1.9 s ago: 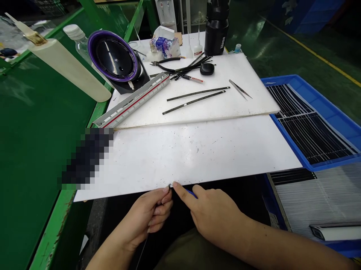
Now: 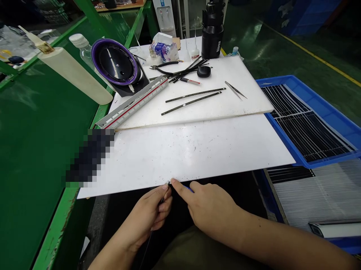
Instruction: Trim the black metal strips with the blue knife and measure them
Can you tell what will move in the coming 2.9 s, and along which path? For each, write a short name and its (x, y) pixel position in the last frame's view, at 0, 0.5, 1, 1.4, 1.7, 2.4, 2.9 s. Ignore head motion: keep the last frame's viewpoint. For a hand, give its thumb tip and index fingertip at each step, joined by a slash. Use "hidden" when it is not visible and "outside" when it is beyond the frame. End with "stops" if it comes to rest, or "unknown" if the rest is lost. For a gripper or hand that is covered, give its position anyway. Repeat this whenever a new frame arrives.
right hand: (193, 201)/(173, 181) (192, 202)/(173, 181) (192, 201)/(174, 180) (193, 203)/(175, 181) (193, 200)/(176, 178) (194, 206)/(174, 181) (192, 208)/(171, 181)

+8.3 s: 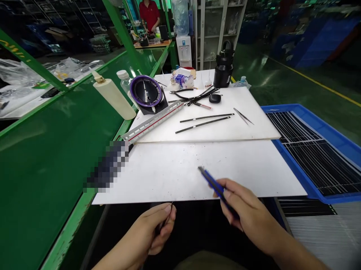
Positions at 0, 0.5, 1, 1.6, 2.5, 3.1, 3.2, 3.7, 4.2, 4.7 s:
blue utility knife: (216, 187) (193, 208) (187, 206) (184, 205) (192, 213) (185, 208) (185, 207) (188, 206) (188, 205) (184, 204)
black metal strip: (164, 223) (167, 216) (173, 203) (174, 203) (173, 204) (173, 203) (173, 203) (151, 250) (153, 240) (152, 248)
right hand: (221, 190)/(207, 188) (201, 218)/(190, 198) (200, 220)/(185, 200) (206, 226)/(185, 202) (209, 233)/(186, 203) (201, 225)/(186, 202) (201, 226)/(186, 202) (203, 224)/(188, 200) (200, 219)/(186, 198) (200, 220)/(183, 199)

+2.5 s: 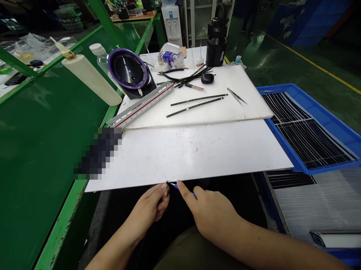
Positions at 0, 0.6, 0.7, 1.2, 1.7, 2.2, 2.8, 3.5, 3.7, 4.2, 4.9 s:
blue utility knife: (186, 191) (179, 187) (179, 187) (182, 186) (181, 185) (177, 184) (177, 185) (181, 184) (203, 154) (206, 145) (211, 152)
black metal strip: (167, 185) (167, 184) (166, 184) (147, 225) (149, 218) (148, 224) (148, 225) (147, 228) (152, 209) (164, 195) (188, 175)
left hand: (168, 184)/(164, 200) (167, 183)/(163, 199) (167, 184)/(163, 200) (165, 185)/(163, 198) (166, 183)/(164, 196) (167, 183)/(163, 198) (168, 183)/(163, 199) (166, 183)/(163, 199) (165, 183)/(171, 192) (170, 176)/(186, 183) (128, 128)/(125, 120)
right hand: (203, 207)/(179, 183) (195, 201)/(180, 183) (195, 201)/(180, 183) (196, 200)/(181, 180) (194, 195)/(179, 179) (194, 196)/(176, 180) (194, 199)/(178, 181) (198, 198)/(182, 177) (213, 171)/(202, 147) (212, 153)/(203, 140) (242, 148)/(234, 146)

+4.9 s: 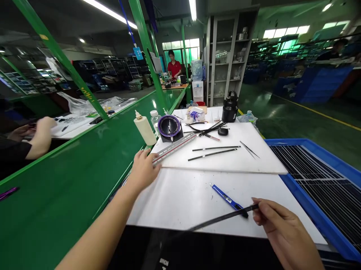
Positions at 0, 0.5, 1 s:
black metal strip: (208, 223) (232, 195) (216, 190)
grey measuring gauge with red stripe: (174, 148) (165, 159) (192, 180)
left hand: (163, 167)/(161, 160) (148, 179)/(148, 169) (157, 208)/(163, 191)
right hand: (258, 204)/(251, 199) (281, 187)/(282, 188) (270, 178)/(270, 174)

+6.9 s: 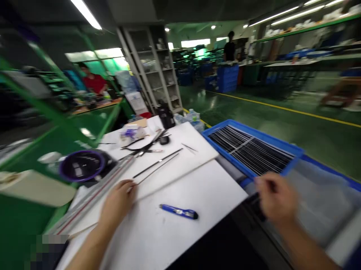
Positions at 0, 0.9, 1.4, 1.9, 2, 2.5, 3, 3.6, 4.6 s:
blue utility knife: (179, 211) (179, 211) (179, 211) (163, 216) (172, 227) outside outside outside outside
black metal strip: (157, 168) (143, 267) outside outside outside outside outside outside outside
right hand: (254, 179)/(254, 183) (189, 224)/(180, 224) outside (172, 223)/(162, 215) (170, 231)/(162, 228) outside/(160, 269) outside stops

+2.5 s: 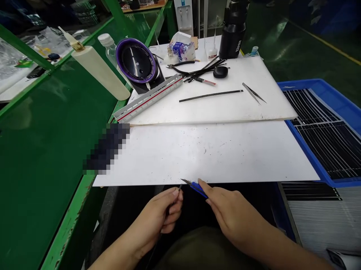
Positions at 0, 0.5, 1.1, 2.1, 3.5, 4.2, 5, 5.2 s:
blue utility knife: (199, 189) (196, 188) (207, 192) (209, 194) (205, 192) (207, 195) stops
black metal strip: (160, 233) (161, 235) (166, 230) (165, 234) (184, 184) stops
left hand: (180, 189)/(182, 200) (183, 185)/(181, 198) (184, 184)/(181, 199) stops
right hand: (212, 202)/(196, 181) (217, 207)/(195, 183) (219, 208)/(194, 183) (220, 209)/(195, 183) (217, 208)/(194, 183) (216, 212)/(195, 185) (216, 214)/(195, 187) (216, 215)/(195, 187)

